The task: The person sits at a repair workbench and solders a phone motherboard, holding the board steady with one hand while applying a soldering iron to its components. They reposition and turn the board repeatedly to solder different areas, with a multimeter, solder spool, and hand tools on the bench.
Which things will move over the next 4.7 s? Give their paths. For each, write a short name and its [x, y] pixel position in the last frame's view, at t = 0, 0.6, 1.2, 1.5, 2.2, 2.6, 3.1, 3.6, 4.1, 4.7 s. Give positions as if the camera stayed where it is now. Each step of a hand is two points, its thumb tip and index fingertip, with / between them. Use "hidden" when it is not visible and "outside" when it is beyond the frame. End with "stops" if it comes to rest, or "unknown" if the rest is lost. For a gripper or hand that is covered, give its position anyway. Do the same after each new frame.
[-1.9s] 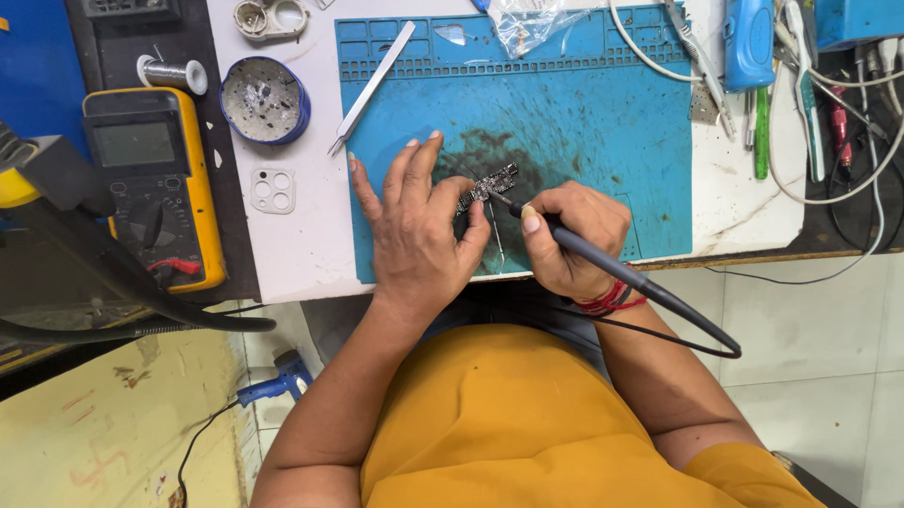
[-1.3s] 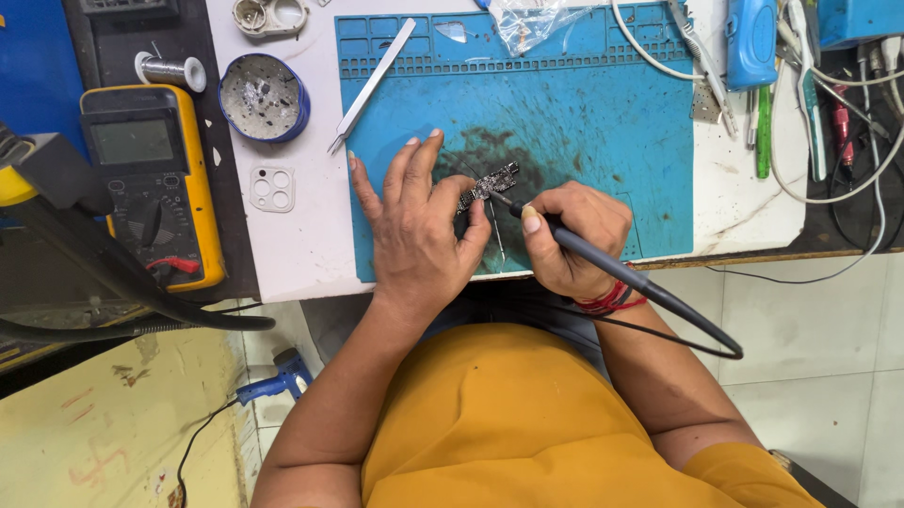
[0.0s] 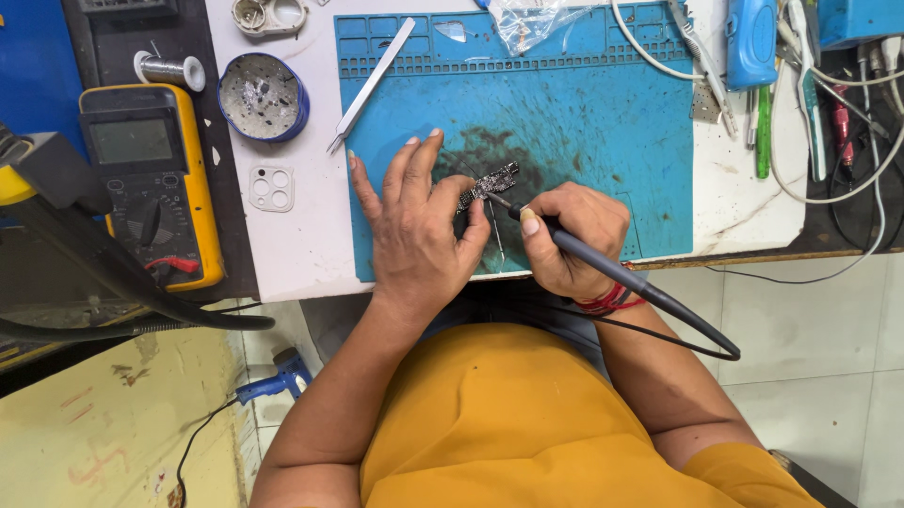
dark grey soldering iron: [592, 255] [590, 257] [561, 235] [562, 224] [600, 218] [608, 222] [614, 237] [604, 238] stops
right hand: [526, 208]/[535, 213] [526, 210]/[535, 214] [513, 189]/[529, 168] [514, 186]/[534, 163] [553, 188]/[564, 172] [557, 187]/[562, 177] [559, 201]/[565, 199] [543, 202]/[551, 208] stops

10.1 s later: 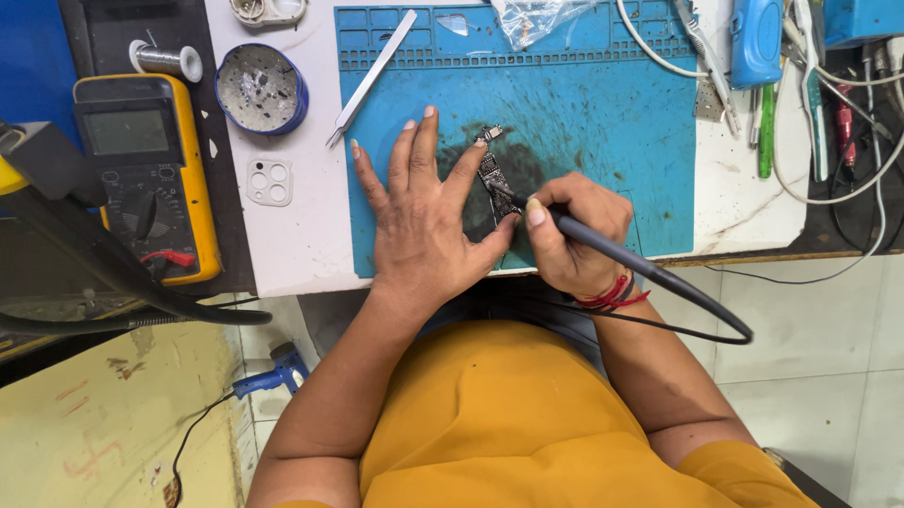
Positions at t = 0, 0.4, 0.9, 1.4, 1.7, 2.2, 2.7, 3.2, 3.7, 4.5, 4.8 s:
dark grey soldering iron: [596, 240] [593, 240] [595, 241] [596, 239] [593, 239] [595, 240] [595, 240] [595, 243] [617, 224] [610, 235] [606, 235]
right hand: [534, 199]/[541, 202] [532, 197]/[539, 201] [534, 196]/[541, 200] [533, 194]/[542, 197] [534, 196]/[543, 199] [534, 194]/[542, 199] [534, 197]/[542, 200] [534, 198]/[541, 201] [567, 180]/[574, 170] [543, 193]/[550, 202] [542, 195]/[546, 202]

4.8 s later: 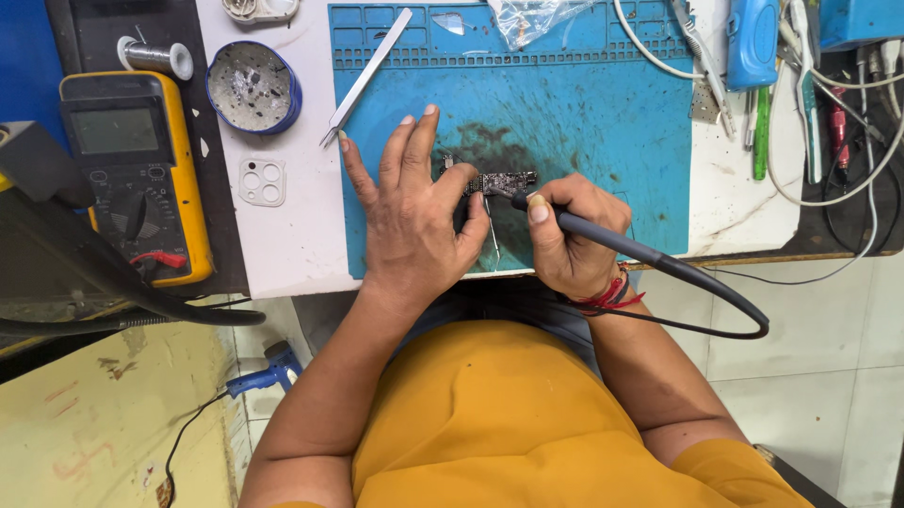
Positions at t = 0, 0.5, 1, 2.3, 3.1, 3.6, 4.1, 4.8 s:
dark grey soldering iron: [602, 236] [600, 237] [602, 235] [601, 236] [603, 235] [601, 233] [600, 232] [610, 216]

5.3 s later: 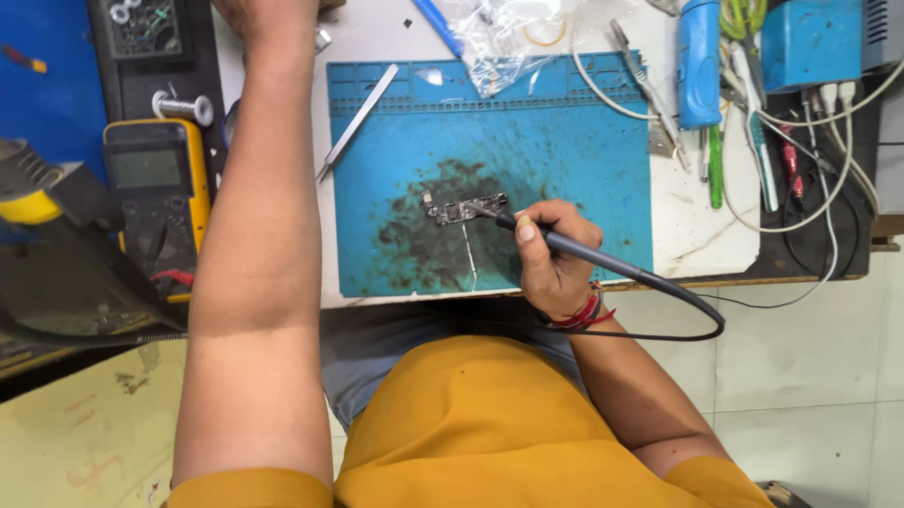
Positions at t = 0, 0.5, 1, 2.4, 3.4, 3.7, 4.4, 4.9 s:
right hand: [525, 219]/[523, 218] [522, 222]/[522, 215] [531, 218]/[543, 208] [518, 219]/[527, 228] stops

